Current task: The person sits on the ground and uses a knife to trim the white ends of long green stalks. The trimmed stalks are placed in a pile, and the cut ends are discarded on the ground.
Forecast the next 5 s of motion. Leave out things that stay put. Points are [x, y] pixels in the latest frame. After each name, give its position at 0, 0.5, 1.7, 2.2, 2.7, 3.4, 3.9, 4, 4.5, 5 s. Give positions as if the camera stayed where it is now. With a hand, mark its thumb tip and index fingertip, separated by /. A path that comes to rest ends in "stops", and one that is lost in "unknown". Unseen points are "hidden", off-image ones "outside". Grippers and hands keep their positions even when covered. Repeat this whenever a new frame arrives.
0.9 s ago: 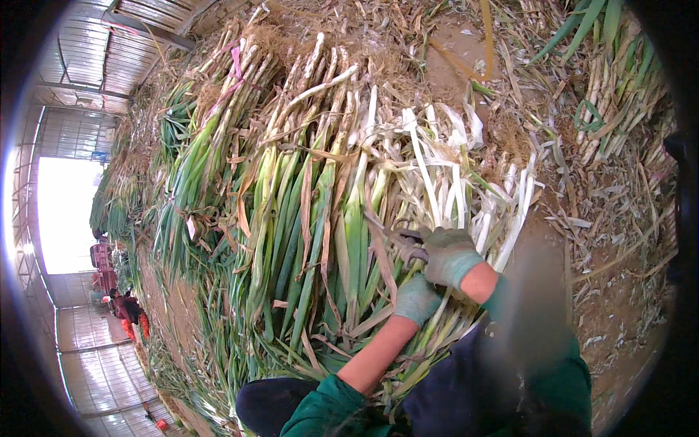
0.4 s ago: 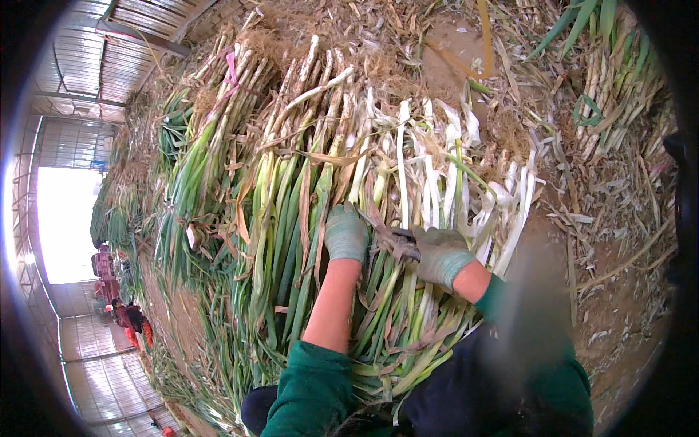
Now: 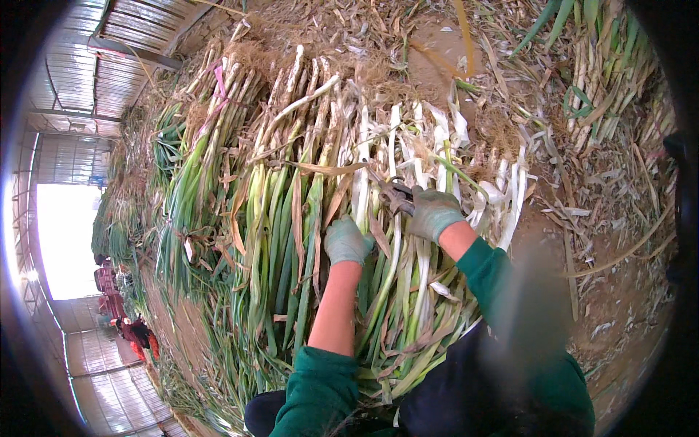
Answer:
metal trimming scissors: [391, 193] [393, 186] [422, 268] [399, 294] [396, 257] [415, 242] [409, 215] [410, 200] [409, 220] [403, 202]
thick green onion: [358, 224] [368, 252] [367, 274] [421, 314] [391, 295] stops
long green onion: hidden hidden hidden [365, 248] [358, 242] [367, 244] [371, 266] [376, 268] [371, 281] [379, 289]
left hand: [371, 235]/[346, 225] [373, 276]/[358, 275] [379, 296]/[361, 297] [418, 337]/[402, 334] [366, 253]/[353, 236] [374, 247]/[354, 240] [372, 280]/[348, 270] [373, 289]/[350, 278] [368, 309]/[348, 302] [375, 326]/[356, 316]
right hand: [414, 220]/[420, 201] [415, 206]/[421, 189] [452, 292]/[452, 263] [434, 309]/[423, 275] [426, 277]/[426, 253] [440, 274]/[434, 250] [433, 240]/[440, 223] [431, 223]/[438, 210] [435, 248]/[440, 229] [431, 223]/[436, 207]

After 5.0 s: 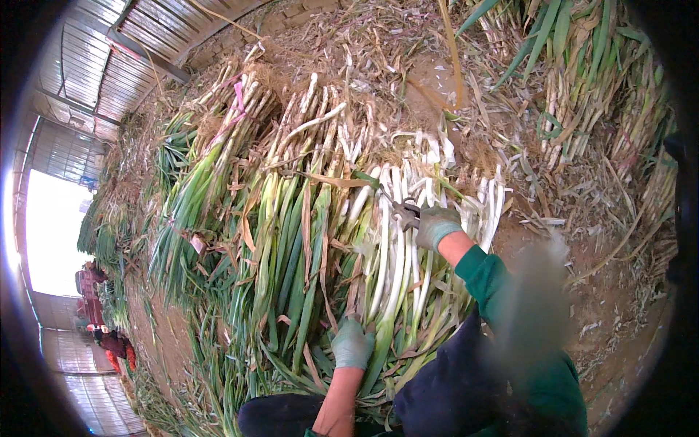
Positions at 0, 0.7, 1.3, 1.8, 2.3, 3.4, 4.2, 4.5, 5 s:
metal trimming scissors: [402, 211] [409, 210] [409, 249] [407, 235] [413, 221] [411, 208] [405, 223] [416, 204] [411, 216]
thick green onion: [393, 297] [393, 297] [442, 311] [423, 294] stops
long green onion: [379, 288] [378, 290] [429, 300] [408, 282] [408, 282] hidden hidden hidden hidden
green onion with dry sheath: hidden hidden [367, 274] [360, 257] [368, 268] [382, 295] [376, 306] [380, 301] [374, 303]
left hand: [374, 325]/[356, 317] [377, 310]/[361, 306] [434, 304]/[424, 310] [366, 256]/[360, 249] [380, 275]/[363, 273] [388, 325]/[369, 318] [382, 339]/[362, 329] [380, 343]/[364, 329] [375, 348]/[362, 330]
right hand: [427, 229]/[430, 216] [430, 234]/[435, 219] [433, 267]/[435, 244] [426, 255]/[428, 241] [436, 248]/[436, 231] [429, 229]/[432, 219] [423, 242]/[423, 231] [421, 224]/[430, 215] [428, 239]/[433, 232]

